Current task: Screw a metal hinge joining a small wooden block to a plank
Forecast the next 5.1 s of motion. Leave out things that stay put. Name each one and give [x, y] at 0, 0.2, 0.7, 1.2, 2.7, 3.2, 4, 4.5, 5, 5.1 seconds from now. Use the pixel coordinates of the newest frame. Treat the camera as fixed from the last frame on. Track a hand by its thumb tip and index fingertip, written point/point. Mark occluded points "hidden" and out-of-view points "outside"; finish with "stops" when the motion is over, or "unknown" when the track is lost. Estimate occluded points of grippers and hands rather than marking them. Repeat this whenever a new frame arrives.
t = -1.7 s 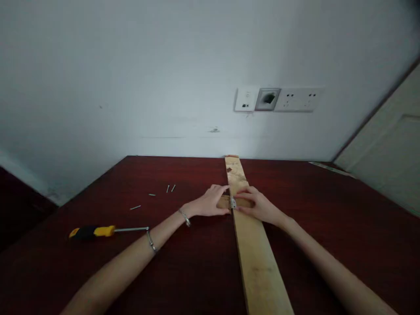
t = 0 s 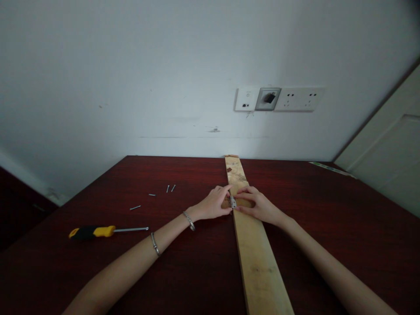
left hand: [231, 212]/[235, 187] [231, 212]/[236, 188] [230, 212]/[235, 188] [231, 212]/[235, 188] [230, 212]/[235, 187] [218, 188]/[221, 176] [219, 194]/[221, 188] [230, 212]/[229, 194] [232, 211]/[231, 197] [232, 211]/[231, 198]
right hand: [238, 208]/[233, 199] [237, 208]/[233, 199] [238, 208]/[233, 199] [238, 208]/[233, 199] [238, 206]/[234, 199] [258, 187]/[251, 183] [255, 191]/[250, 186] [235, 207]/[233, 195] stops

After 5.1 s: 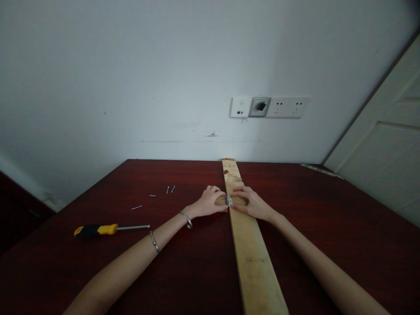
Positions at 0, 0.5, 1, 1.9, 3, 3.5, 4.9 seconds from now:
left hand: [228, 210]/[228, 198] [228, 210]/[228, 200] [228, 210]/[228, 200] [228, 211]/[227, 197] [228, 211]/[228, 198] [228, 211]/[228, 196] [135, 200]/[136, 203]
right hand: [233, 206]/[230, 197] [233, 206]/[229, 198] [233, 206]/[230, 197] [233, 207]/[230, 197] [233, 206]/[229, 198] [234, 205]/[230, 197] [245, 186]/[239, 186]

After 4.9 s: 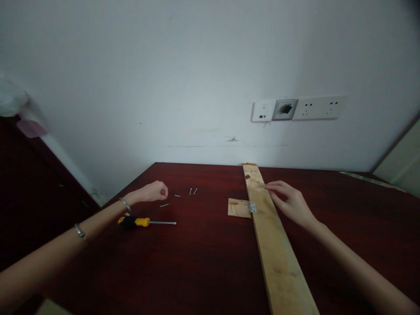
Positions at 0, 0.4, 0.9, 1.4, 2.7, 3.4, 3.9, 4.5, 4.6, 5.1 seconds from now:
silver screw: [164, 205] [165, 205] [167, 203] [203, 187] [250, 193] [260, 188] [254, 202] stops
left hand: [164, 198]/[164, 200] [163, 204]/[164, 205] [164, 204]/[165, 206] [203, 187]/[203, 190] [253, 191]/[245, 194] [246, 186]/[246, 192] [236, 183]/[237, 188] stops
right hand: [270, 192]/[264, 191] [270, 191]/[263, 189] [270, 192]/[262, 190] [266, 192]/[258, 191] [258, 198]/[250, 195] [261, 190]/[261, 191] [257, 198]/[256, 198] stops

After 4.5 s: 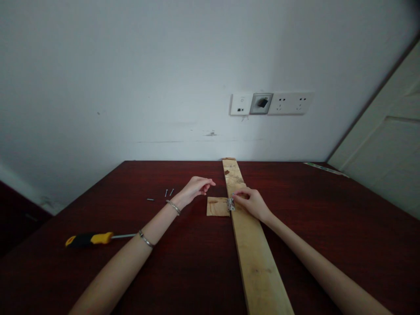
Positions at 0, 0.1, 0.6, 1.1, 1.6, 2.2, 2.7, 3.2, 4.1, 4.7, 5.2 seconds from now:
silver screw: [150, 199] [150, 199] [150, 199] [150, 199] [150, 199] [150, 199] [150, 199] [150, 199] [151, 200] [165, 190] [220, 177]
left hand: [213, 181]/[215, 186] [213, 182]/[215, 186] [213, 182]/[214, 187] [213, 182]/[214, 187] [213, 183]/[214, 187] [213, 182]/[214, 187] [218, 179]/[219, 185] [151, 186]/[153, 185] [146, 199]/[148, 202] [161, 192]/[161, 193] [219, 182]/[219, 182]
right hand: [233, 196]/[233, 197] [234, 196]/[233, 197] [234, 197]/[233, 198] [233, 198]/[233, 200] [233, 199]/[232, 201] [233, 199]/[232, 198] [235, 194]/[232, 195] [234, 195]/[232, 198] [235, 195]/[233, 198] [236, 194]/[234, 197] [233, 189]/[230, 188]

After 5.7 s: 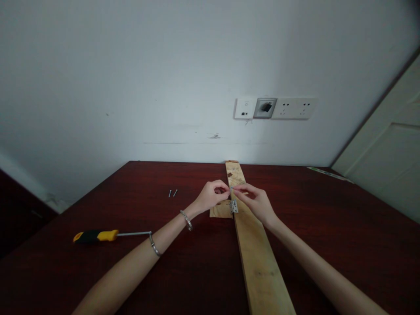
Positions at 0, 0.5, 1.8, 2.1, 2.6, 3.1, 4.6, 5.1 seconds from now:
silver screw: [232, 191] [233, 193] [236, 205] [236, 205] [235, 207] [235, 207] hidden hidden
left hand: [230, 194]/[230, 195] [234, 196]/[233, 197] [222, 188]/[224, 190] [220, 186]/[221, 189] [219, 187]/[221, 190] [220, 188]/[221, 191] [175, 178]/[176, 180] unknown
right hand: [235, 192]/[233, 190] [234, 194]/[234, 193] [236, 207]/[236, 209] [236, 208]/[236, 209] [237, 209]/[236, 210] [237, 210]/[237, 212] [242, 200]/[240, 198] [241, 200]/[239, 200]

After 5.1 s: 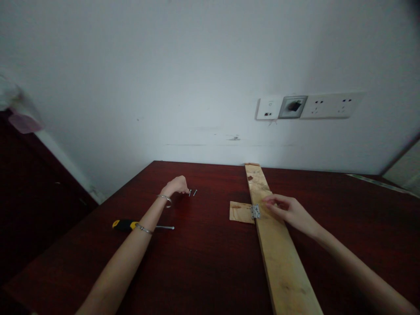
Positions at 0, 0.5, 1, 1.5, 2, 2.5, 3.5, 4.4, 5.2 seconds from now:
silver screw: [190, 192] [191, 192] [201, 182] [249, 199] [253, 201] [262, 200] [264, 200] [258, 202] [256, 202]
right hand: [265, 204]/[262, 204] [265, 204]/[262, 204] [266, 201]/[263, 202] [255, 202]/[251, 202] [252, 204]/[252, 205] [262, 198]/[263, 201] [264, 197]/[265, 200] [258, 198]/[257, 201] [257, 199]/[256, 201]

